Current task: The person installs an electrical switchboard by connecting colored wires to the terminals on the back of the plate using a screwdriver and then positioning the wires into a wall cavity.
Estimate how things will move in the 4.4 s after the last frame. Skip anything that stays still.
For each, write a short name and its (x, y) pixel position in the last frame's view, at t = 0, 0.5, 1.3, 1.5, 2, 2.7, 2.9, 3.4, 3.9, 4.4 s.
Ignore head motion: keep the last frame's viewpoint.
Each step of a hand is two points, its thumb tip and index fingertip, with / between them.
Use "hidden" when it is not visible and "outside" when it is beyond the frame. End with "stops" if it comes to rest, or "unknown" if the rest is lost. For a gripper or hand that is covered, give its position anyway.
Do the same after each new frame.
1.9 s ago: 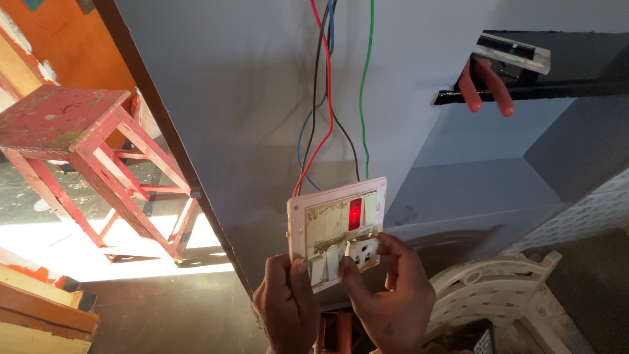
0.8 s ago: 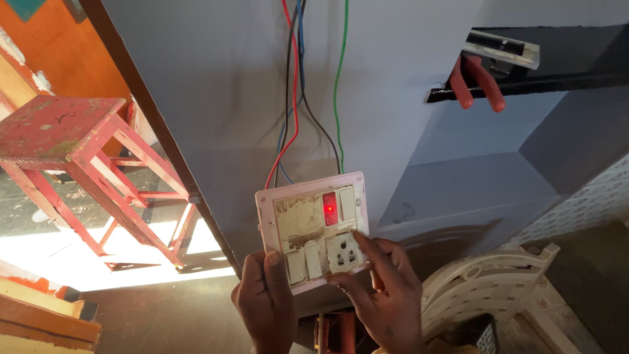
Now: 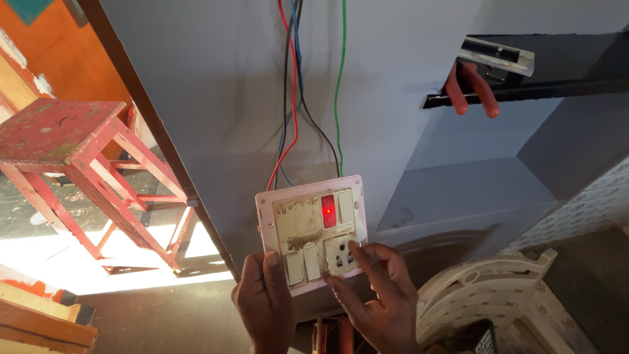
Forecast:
white wired switchboard plate: (313, 235) (310, 234) (315, 230) (315, 231) (317, 231) (328, 233) (332, 233) (333, 231) stops
left hand: (270, 256)/(280, 266) (270, 255)/(277, 268) (271, 250)/(281, 265) (271, 250)/(282, 262) (275, 251)/(283, 262) (284, 252)/(292, 257) (287, 252)/(295, 260) (293, 252)/(300, 262) (314, 254)/(302, 262) (310, 250)/(300, 269)
right hand: (330, 282)/(355, 245) (332, 283)/(349, 242) (342, 267)/(357, 258) (338, 264)/(356, 254) (342, 264)/(362, 259) (374, 246)/(379, 258) (372, 246)/(377, 250) (358, 250)/(363, 246) (355, 248)/(374, 242) (337, 258)/(372, 240)

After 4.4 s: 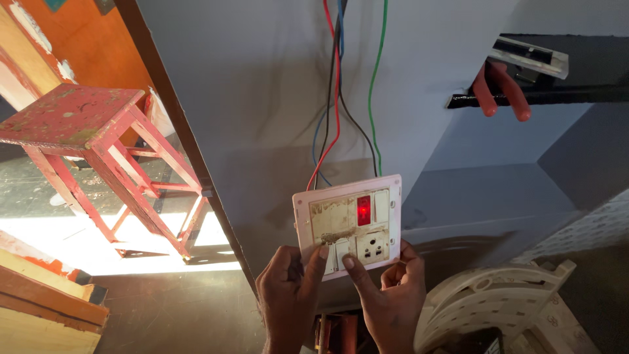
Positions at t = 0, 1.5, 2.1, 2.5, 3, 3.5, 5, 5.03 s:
white wired switchboard plate: (348, 227) (336, 241) stops
left hand: (323, 249)/(311, 268) (316, 302)/(325, 242) (279, 245)/(321, 237) (276, 238)/(318, 237) stops
right hand: (349, 259)/(385, 244) (376, 304)/(376, 295) (327, 315)/(326, 305) (330, 310)/(337, 304) (329, 312)/(334, 309) (329, 312)/(334, 307) (339, 325)/(331, 321) (341, 325)/(335, 321)

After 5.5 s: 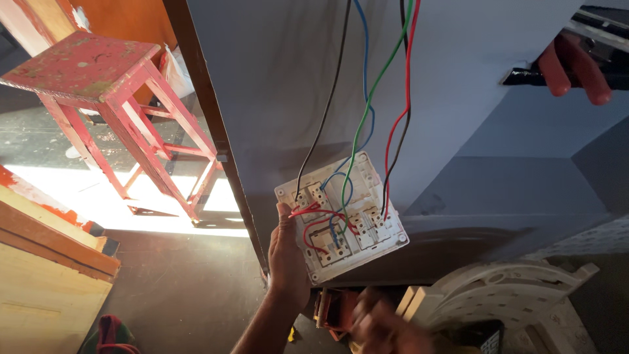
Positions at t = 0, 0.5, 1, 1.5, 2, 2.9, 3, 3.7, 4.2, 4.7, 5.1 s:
white wired switchboard plate: (341, 217) (339, 218) (337, 218) (339, 221) (339, 221) (330, 222) (329, 223) (329, 223) (335, 226) stops
yellow tester screwdriver: hidden (353, 326) (438, 267) (439, 250) (442, 257) (429, 249) (430, 249) (414, 255) (441, 263) (423, 257) (423, 257)
left hand: (280, 209)/(313, 209) (277, 209)/(315, 217) (278, 217)/(317, 219) (280, 221)/(319, 220) (282, 219)/(320, 220) (283, 232)/(314, 235) (284, 236)/(315, 237) (285, 234)/(318, 239) (281, 231)/(318, 236) (275, 225)/(313, 222) (276, 223)/(318, 212)
right hand: (407, 288)/(394, 279) (383, 339)/(375, 311) (421, 272)/(441, 250) (427, 254)/(463, 238) (428, 258)/(470, 240) (414, 254)/(457, 232) (416, 253)/(455, 233) (400, 260)/(423, 241) (412, 259)/(459, 243) (403, 235)/(396, 240) (402, 241)/(399, 251)

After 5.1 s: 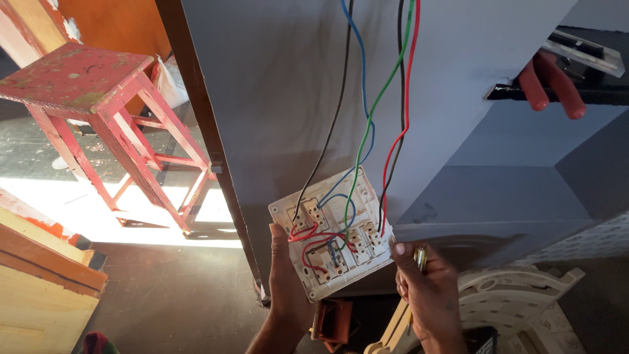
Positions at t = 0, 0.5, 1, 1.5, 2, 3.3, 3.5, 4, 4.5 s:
white wired switchboard plate: (333, 233) (334, 232) (335, 228) (333, 229) (338, 228) (339, 222) stops
yellow tester screwdriver: (419, 264) (419, 264) (419, 270) (399, 293) (398, 294) stops
left hand: (274, 230)/(315, 219) (272, 230)/(320, 217) (276, 233)/(326, 222) (277, 231)/(324, 222) (281, 234)/(328, 228) (290, 232)/(324, 233) stops

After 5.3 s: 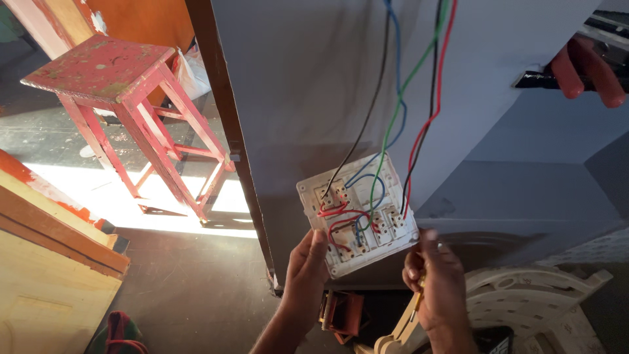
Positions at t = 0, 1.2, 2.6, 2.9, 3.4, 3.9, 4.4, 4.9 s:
white wired switchboard plate: (358, 214) (363, 217) (373, 213) (376, 214) (379, 210) (375, 206) (377, 202) (385, 203)
yellow tester screwdriver: (422, 284) (443, 247) (411, 276) (414, 280) (443, 258) (450, 258) (456, 244) (467, 250)
left hand: (319, 231)/(346, 231) (347, 251)/(348, 223) (362, 253)/(362, 230) (363, 251)/(364, 228) (366, 255)/(363, 231) (359, 257)/(360, 228) (355, 254)/(354, 202) (362, 256)/(362, 205)
right hand: (424, 232)/(408, 241) (432, 245)/(478, 223) (398, 274)/(428, 270) (391, 278)/(422, 274) (423, 261)/(459, 257) (437, 259)/(471, 254) (446, 245)/(487, 244) (456, 243)/(497, 254)

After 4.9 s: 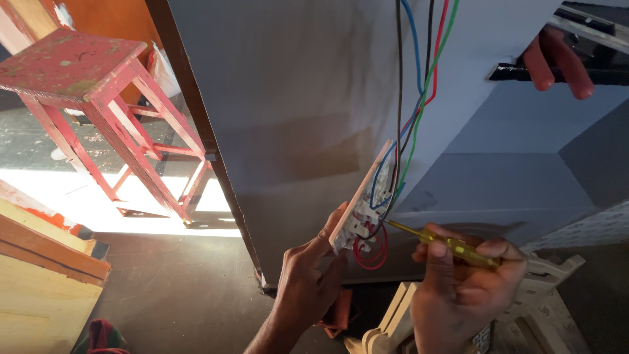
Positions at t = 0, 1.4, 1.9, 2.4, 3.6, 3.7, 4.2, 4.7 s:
white wired switchboard plate: (366, 201) (349, 205) (353, 205) (346, 209) (348, 211) (350, 211) (356, 215) (348, 205)
yellow tester screwdriver: (447, 246) (430, 245) (431, 247) (425, 243) (435, 265) (425, 265) (420, 269) (424, 259)
left hand: (344, 255)/(343, 203) (335, 258)/(333, 223) (337, 257)/(341, 224) (338, 255)/(337, 238) (341, 256)/(339, 237) (343, 256)/(340, 242) (346, 260)/(345, 241) (333, 262)/(332, 220)
right hand: (436, 239)/(476, 249) (420, 247)/(456, 235) (420, 245)/(461, 250) (411, 241)/(445, 245) (428, 263)/(472, 260) (411, 264)/(456, 264) (407, 268)/(452, 266) (413, 257)/(453, 256)

